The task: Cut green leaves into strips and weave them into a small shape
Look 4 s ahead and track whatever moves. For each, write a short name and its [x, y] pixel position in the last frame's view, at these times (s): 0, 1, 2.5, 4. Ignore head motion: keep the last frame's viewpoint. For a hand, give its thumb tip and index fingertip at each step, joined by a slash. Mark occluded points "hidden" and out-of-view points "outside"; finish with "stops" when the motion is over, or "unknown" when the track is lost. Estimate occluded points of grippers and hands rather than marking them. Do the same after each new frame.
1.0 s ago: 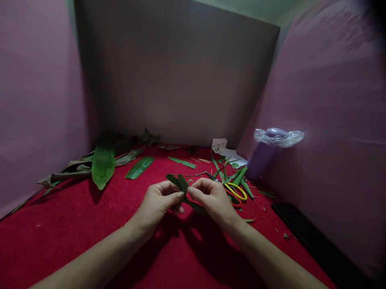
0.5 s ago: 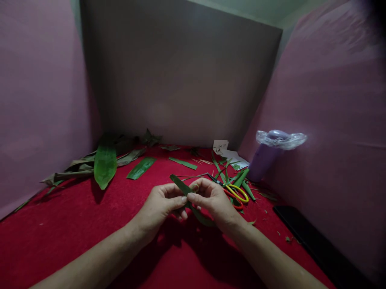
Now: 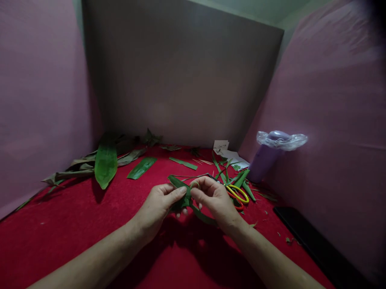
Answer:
left hand: [189, 188]/[192, 197] [187, 189]/[190, 190] [188, 194]/[185, 196] [188, 191]/[181, 199]
right hand: [191, 189]/[194, 189] [189, 193]/[193, 193] [186, 199]/[189, 203] [186, 196]/[190, 202]

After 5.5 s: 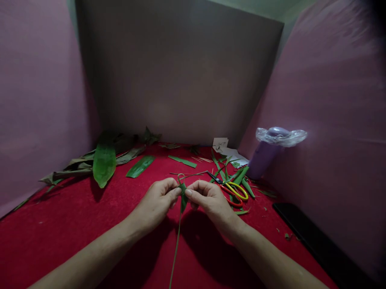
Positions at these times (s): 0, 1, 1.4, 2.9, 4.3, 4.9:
partly woven green leaf with long strips: [183, 195] [183, 194] [183, 193] [180, 194] [182, 201] [182, 203]
left hand: [184, 189]/[179, 198] [186, 188]/[177, 197] [183, 187]/[177, 196] [181, 188]/[176, 197] [182, 194]/[174, 200] [183, 197]/[176, 204]
right hand: [185, 190]/[189, 198] [196, 175]/[190, 190] [196, 176]/[190, 190] [187, 200]/[185, 195] [193, 199]/[190, 203] [194, 200]/[188, 203]

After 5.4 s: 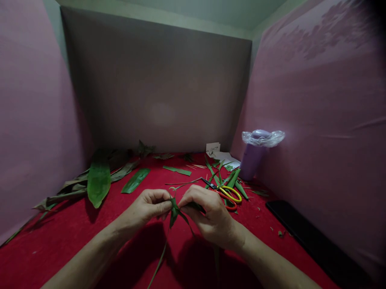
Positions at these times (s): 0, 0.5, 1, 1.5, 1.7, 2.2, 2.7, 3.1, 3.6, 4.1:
partly woven green leaf with long strips: [174, 210] [172, 198] [170, 197] [170, 197] [170, 197] [171, 202] [173, 210] [173, 214] [176, 215] [177, 212]
left hand: [175, 204]/[170, 212] [172, 194]/[167, 202] [169, 192]/[164, 201] [168, 193]/[163, 202] [170, 194]/[165, 200] [172, 196]/[167, 205] [172, 204]/[167, 212] [172, 208]/[169, 216] [174, 209]/[171, 215] [175, 209]/[172, 211]
right hand: [184, 209]/[180, 212] [186, 203]/[180, 205] [184, 211]/[175, 209] [181, 214]/[176, 209] [180, 212]/[177, 205] [181, 204]/[180, 204] [182, 203]/[182, 209] [178, 206]/[180, 211] [179, 207]/[179, 212] [179, 205]/[183, 208]

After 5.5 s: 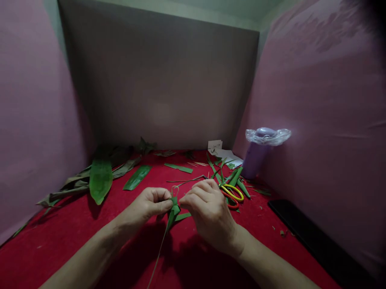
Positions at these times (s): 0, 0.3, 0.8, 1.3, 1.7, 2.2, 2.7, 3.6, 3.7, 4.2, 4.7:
partly woven green leaf with long strips: [174, 209] [175, 211] [178, 223] [179, 220] [177, 213] [167, 202] [170, 213] [174, 216] [174, 217] [169, 226] [172, 241]
left hand: [174, 203]/[167, 209] [176, 207]/[169, 212] [179, 216]/[176, 219] [180, 215]/[178, 216] [178, 208]/[174, 212] [167, 194]/[164, 201] [169, 205]/[164, 210] [175, 209]/[170, 216] [174, 210]/[169, 216] [167, 220]/[166, 225] [171, 232]/[168, 240]
right hand: [186, 202]/[182, 207] [184, 205]/[181, 209] [186, 207]/[179, 214] [185, 206]/[179, 210] [186, 205]/[180, 206] [182, 220]/[180, 220] [183, 210]/[177, 198] [188, 214]/[177, 208] [187, 218]/[176, 208] [186, 214]/[186, 216] [180, 207]/[178, 212]

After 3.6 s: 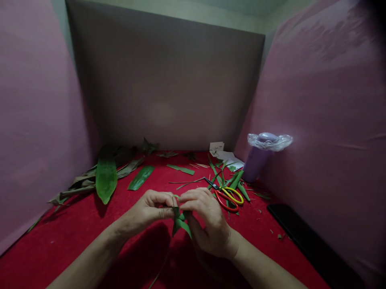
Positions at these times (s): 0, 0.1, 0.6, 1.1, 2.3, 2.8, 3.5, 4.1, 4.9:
partly woven green leaf with long strips: [178, 218] [178, 219] [173, 228] [177, 241] [176, 210] [177, 202] [179, 202] stops
left hand: [179, 212]/[174, 219] [178, 213]/[174, 219] [172, 222]/[171, 227] [176, 234]/[172, 241] [175, 205]/[168, 211] [175, 201]/[169, 207] [176, 200]/[175, 207] [179, 205]/[183, 206] [180, 206]/[181, 205]
right hand: [191, 217]/[181, 211] [190, 220]/[180, 211] [189, 217]/[189, 218] [183, 210]/[181, 214] [201, 200]/[193, 190] [191, 217]/[184, 205] [187, 210]/[181, 202] [191, 208]/[185, 205] [189, 209]/[186, 206]

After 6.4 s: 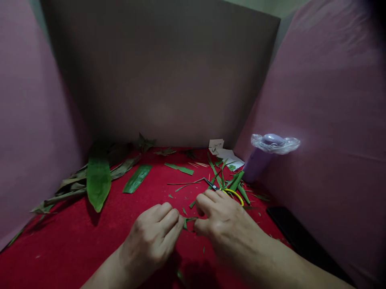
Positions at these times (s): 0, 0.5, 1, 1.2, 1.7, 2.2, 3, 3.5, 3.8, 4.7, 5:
left hand: [183, 225]/[186, 228] [180, 225]/[186, 230] [183, 222]/[185, 233] [185, 225]/[188, 235] [189, 230]/[187, 241] [188, 232]/[190, 232] [187, 227]/[191, 234] [183, 222]/[189, 227] [181, 221]/[185, 229] [181, 220]/[185, 226] [183, 220]/[188, 226]

